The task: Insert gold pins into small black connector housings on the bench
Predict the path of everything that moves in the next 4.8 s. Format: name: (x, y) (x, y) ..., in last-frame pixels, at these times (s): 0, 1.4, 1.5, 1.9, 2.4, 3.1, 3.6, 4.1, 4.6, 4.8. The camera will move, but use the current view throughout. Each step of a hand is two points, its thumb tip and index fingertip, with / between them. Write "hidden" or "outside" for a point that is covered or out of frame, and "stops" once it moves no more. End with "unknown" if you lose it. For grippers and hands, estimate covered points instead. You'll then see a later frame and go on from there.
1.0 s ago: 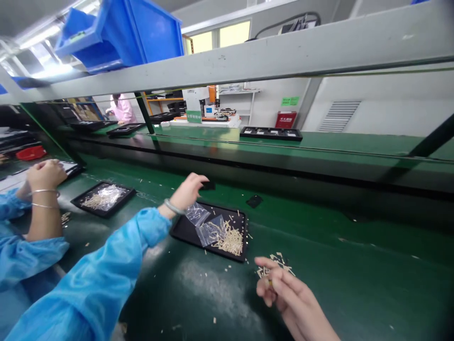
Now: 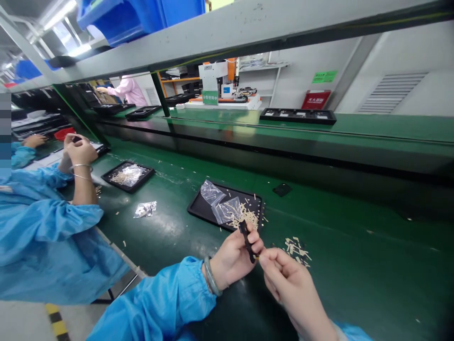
flat black plastic housing: (247, 241) (247, 239) (248, 239) (247, 238) (245, 233) (257, 243) (256, 248) (256, 249) (253, 245) (255, 240)
left hand: (255, 235)/(251, 229) (245, 226)/(245, 232) (244, 227)/(245, 233) (242, 226)/(244, 230) (244, 221)/(244, 226) (254, 229)/(262, 241) (255, 228)/(262, 245) (257, 232)/(260, 246) (253, 226)/(257, 243) (254, 229)/(259, 230)
right hand: (259, 253)/(260, 268) (263, 260)/(260, 263) (263, 261)/(261, 263) (263, 266)/(258, 260) (269, 268)/(260, 257) (268, 254)/(262, 254) (266, 254)/(262, 255) (264, 255)/(262, 259) (270, 246)/(257, 245) (264, 240)/(260, 241)

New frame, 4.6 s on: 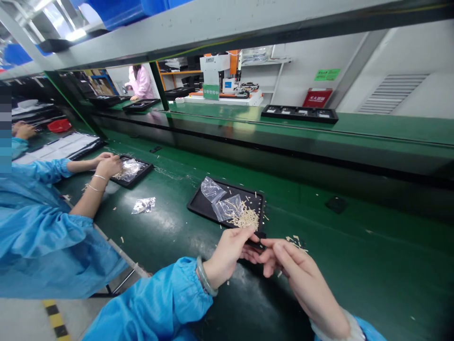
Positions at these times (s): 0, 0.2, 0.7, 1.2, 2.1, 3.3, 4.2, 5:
flat black plastic housing: (256, 243) (258, 239) (306, 187) stops
small gold pin strip: hidden hidden hidden (306, 248) (295, 246) (255, 225) (243, 210) (244, 215)
left hand: (255, 224)/(258, 241) (256, 227)/(261, 228) (269, 248)/(280, 245) (287, 257)/(297, 270) (295, 244)/(291, 247) (251, 223)/(253, 226) (243, 209)/(243, 213) (246, 215)/(246, 219)
right hand: (273, 244)/(259, 243) (266, 239)/(262, 239) (301, 204)/(295, 201) (311, 249)/(306, 247) (298, 256)/(293, 247) (260, 229)/(259, 226) (260, 212)/(260, 214) (267, 211)/(264, 206)

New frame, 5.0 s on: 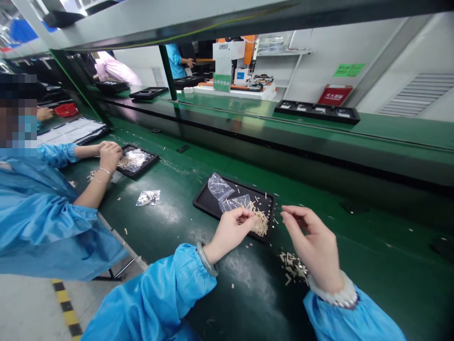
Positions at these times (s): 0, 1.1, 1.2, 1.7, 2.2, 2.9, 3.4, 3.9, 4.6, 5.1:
small gold pin strip: (255, 218) (261, 227) (262, 228) (260, 224) (260, 228) (259, 221) (260, 222) (268, 227) hidden hidden
left hand: (258, 217)/(257, 222) (259, 227)/(263, 229) (259, 226)/(263, 229) (256, 222)/(260, 226) (258, 227)/(262, 230) (254, 221)/(257, 224) (257, 223)/(259, 228) (261, 229)/(264, 228) stops
right hand: (283, 215)/(279, 209) (266, 227)/(262, 227) (268, 227)/(263, 226) (266, 227)/(262, 223) (267, 228)/(261, 228) (268, 225)/(263, 224) (264, 224)/(258, 223) (274, 224)/(273, 229) (282, 199)/(278, 199) (279, 201)/(275, 201)

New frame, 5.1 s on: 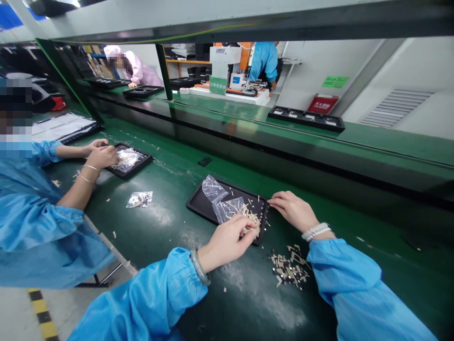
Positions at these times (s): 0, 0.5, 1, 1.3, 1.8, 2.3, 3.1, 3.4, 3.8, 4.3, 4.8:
small gold pin strip: hidden hidden hidden hidden hidden hidden (281, 262) (271, 257) (264, 248) (261, 231) (260, 232)
left hand: (255, 230)/(257, 230) (255, 232)/(259, 232) (270, 261)/(268, 259) (268, 262)/(263, 258) (264, 266)/(258, 262) (270, 263)/(267, 262) (276, 264)/(276, 269) (265, 254)/(269, 261) (260, 246)/(263, 252) (256, 230)/(258, 231) (253, 233)/(256, 236)
right hand: (271, 204)/(267, 204) (282, 200)/(275, 199) (294, 269)/(284, 262) (290, 272)/(281, 267) (289, 271)/(280, 264) (291, 268)/(282, 261) (286, 266)/(278, 260) (272, 260)/(262, 259) (264, 249)/(263, 260) (265, 237)/(265, 241) (264, 238)/(262, 236)

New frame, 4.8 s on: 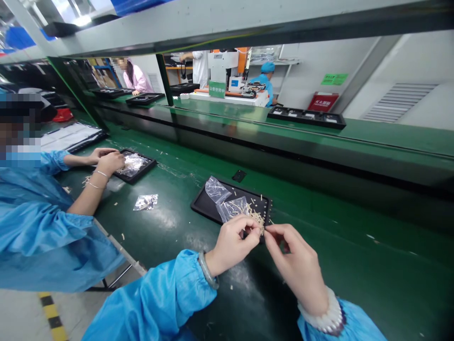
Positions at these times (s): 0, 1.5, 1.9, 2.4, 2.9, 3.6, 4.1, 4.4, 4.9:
small gold pin strip: (263, 229) (254, 216) (255, 218) (256, 225) (257, 222) (255, 219) (262, 228) hidden hidden
left hand: (257, 230)/(260, 234) (247, 213)/(248, 217) (251, 216)/(253, 223) (253, 223)/(258, 223) (252, 222)/(255, 225) (250, 220)/(252, 224) (256, 225)/(258, 230) (255, 225)/(259, 225) (255, 225)/(259, 226)
right hand: (267, 235)/(265, 233) (265, 222)/(258, 218) (262, 224)/(258, 222) (261, 226)/(256, 223) (264, 221)/(260, 222) (260, 220)/(255, 220) (266, 225)/(265, 228) (280, 234)/(277, 232) (272, 236)/(268, 234)

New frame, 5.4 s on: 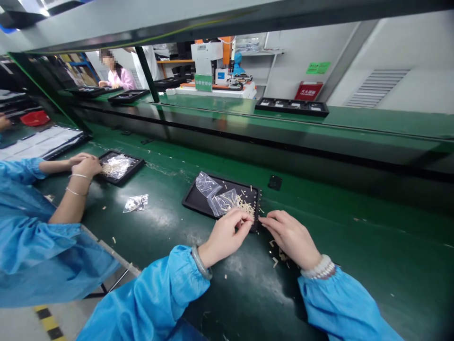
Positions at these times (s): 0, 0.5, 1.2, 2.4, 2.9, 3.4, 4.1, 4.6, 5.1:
small gold pin strip: hidden hidden hidden (268, 237) (255, 223) (250, 219) (247, 217) stops
left hand: (250, 221)/(254, 223) (275, 261)/(273, 257) (267, 251)/(266, 250) (266, 237)/(268, 239) (252, 221)/(254, 225) (248, 220)/(254, 221) (245, 218)/(250, 220) (247, 219)/(252, 221) (243, 215)/(247, 217)
right hand: (266, 223)/(260, 220) (294, 247)/(285, 239) (293, 247)/(286, 240) (271, 239)/(272, 247) (262, 227)/(260, 227) (254, 223)/(249, 221) (252, 221)/(247, 217) stops

